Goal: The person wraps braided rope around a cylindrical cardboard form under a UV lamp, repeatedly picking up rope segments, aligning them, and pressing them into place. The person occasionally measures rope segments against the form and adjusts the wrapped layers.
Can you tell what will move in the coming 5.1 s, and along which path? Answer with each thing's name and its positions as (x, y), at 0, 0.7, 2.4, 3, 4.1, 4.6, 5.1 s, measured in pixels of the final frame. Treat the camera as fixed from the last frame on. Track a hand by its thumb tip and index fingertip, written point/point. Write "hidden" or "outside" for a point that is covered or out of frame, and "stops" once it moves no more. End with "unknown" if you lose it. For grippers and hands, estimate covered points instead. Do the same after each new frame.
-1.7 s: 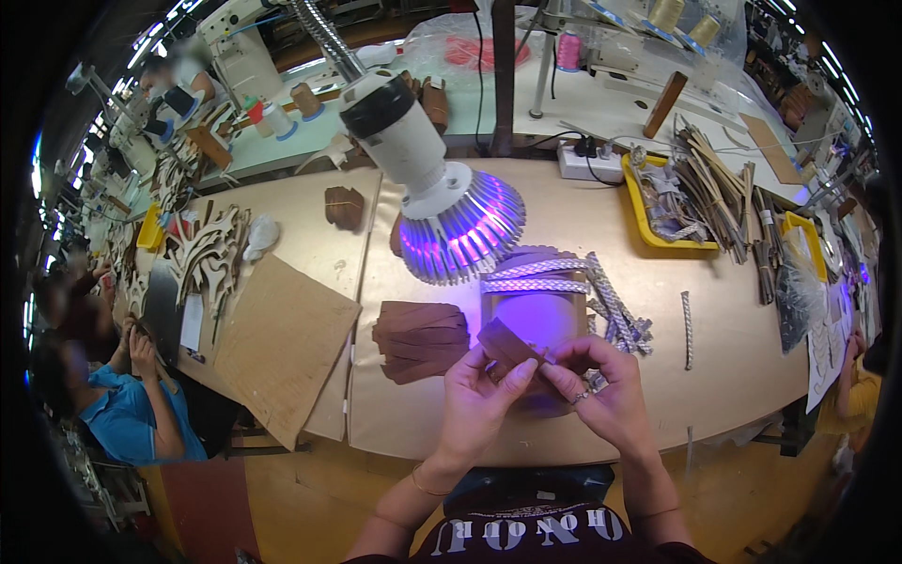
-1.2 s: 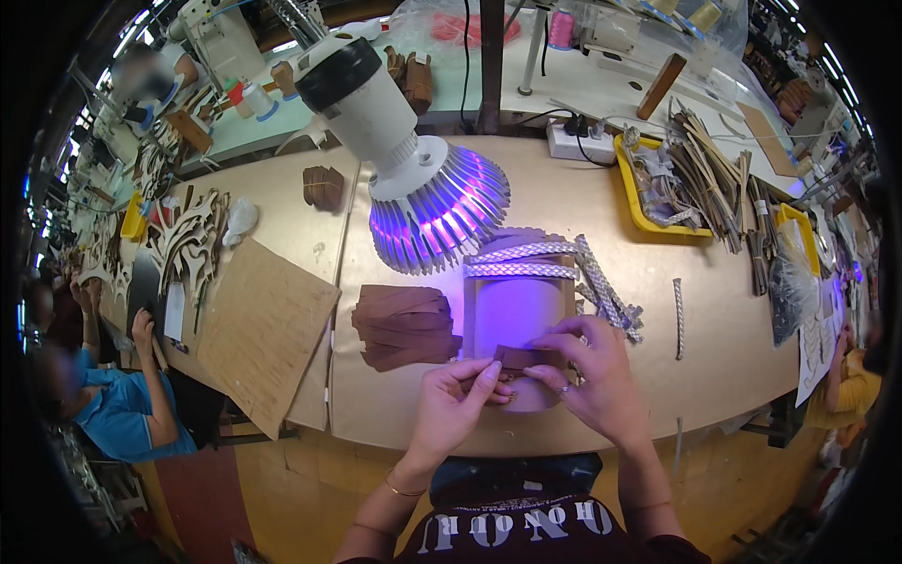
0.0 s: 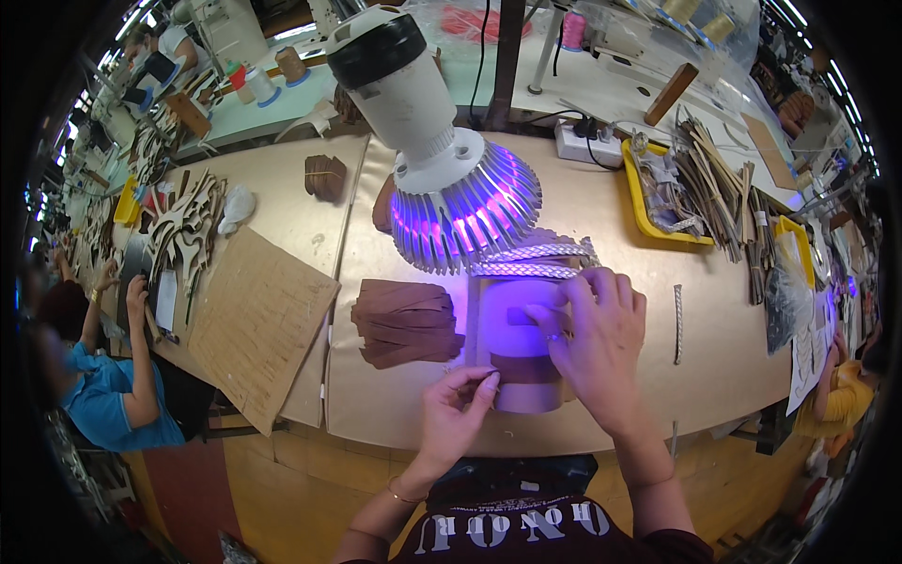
brown leather strip: hidden (626, 359) (530, 339) stops
silver braided strip: (679, 324) (679, 324) (679, 324) (682, 329) (540, 431) (546, 421) (546, 421)
left hand: (494, 382)/(496, 371) (482, 367)/(470, 344) (486, 308)/(483, 304) (447, 349)/(445, 339) (480, 430)/(470, 397) (550, 473)/(560, 432) (550, 468)/(565, 430)
right hand: (534, 310)/(564, 295) (667, 315)/(665, 319) (547, 314)/(559, 306) (671, 345)/(681, 334) (585, 443)/(582, 417) (588, 433)/(599, 426) (588, 427)/(596, 430)

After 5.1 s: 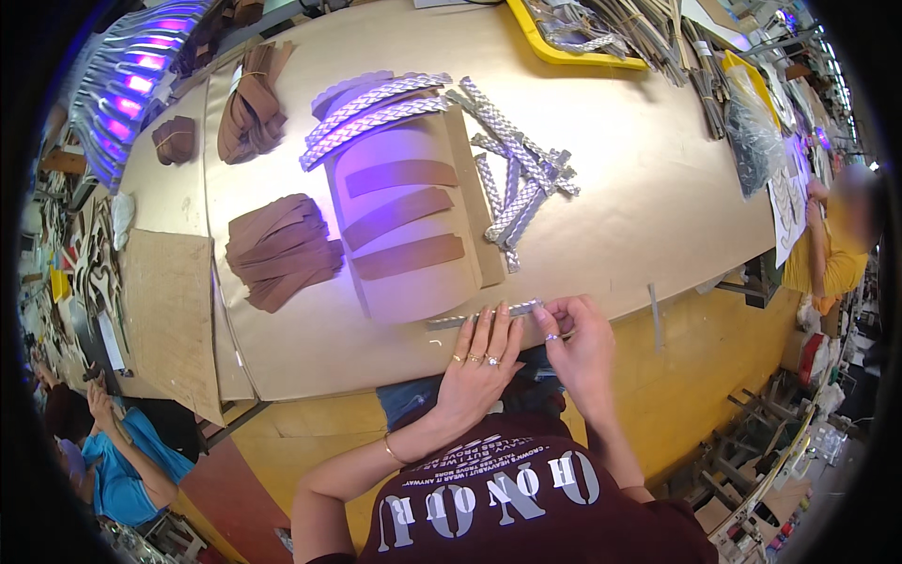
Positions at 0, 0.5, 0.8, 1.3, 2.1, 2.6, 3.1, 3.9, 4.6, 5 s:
silver braided strip: (486, 314) (489, 318) (490, 318) (491, 315) (601, 240) stops
silver braided strip: (523, 217) (523, 217) (523, 217) (523, 217) (555, 223) (593, 258) (609, 306) (528, 275) (494, 336) (482, 326)
left hand: (515, 366)/(514, 320) (514, 365)/(512, 320) (512, 358)/(512, 320) (519, 356)/(523, 324) (520, 341)/(531, 307) (551, 238)/(569, 190) (571, 272)/(582, 244) (504, 269)/(527, 216) (496, 346)/(500, 329) (508, 377)/(512, 335)
right hand: (541, 311)/(552, 312) (537, 315)/(546, 311) (548, 324)/(547, 307) (571, 310)/(556, 292) (562, 261)/(549, 243) (591, 299)/(590, 288) (585, 349)/(586, 355) (535, 348)/(549, 360) (539, 338)/(540, 340) (541, 335)/(551, 331)

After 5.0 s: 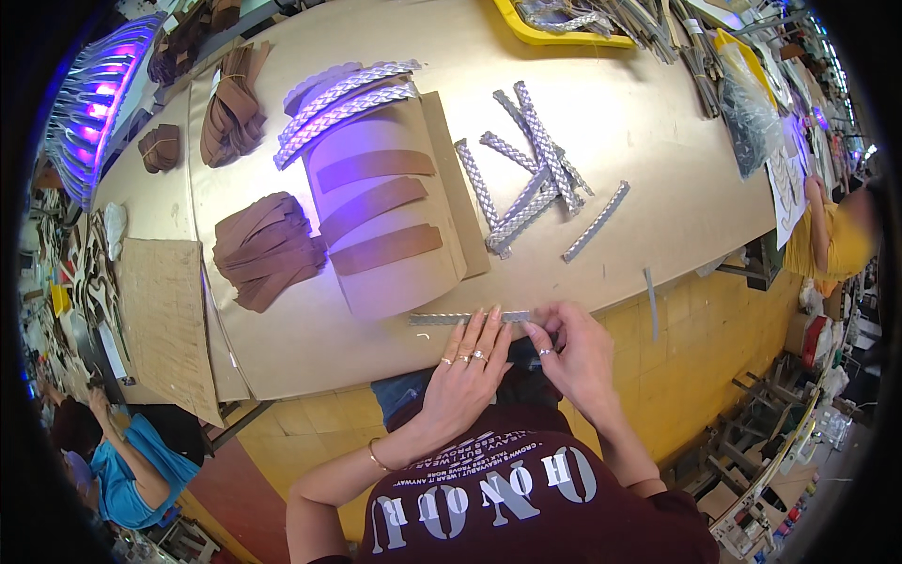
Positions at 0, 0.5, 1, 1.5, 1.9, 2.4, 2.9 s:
right hand: (534, 324)/(544, 320) (535, 320)/(541, 315) (534, 320)/(541, 317) (535, 318)/(542, 316) (534, 317)/(538, 312) (520, 340)/(525, 334) (515, 328)/(531, 318)

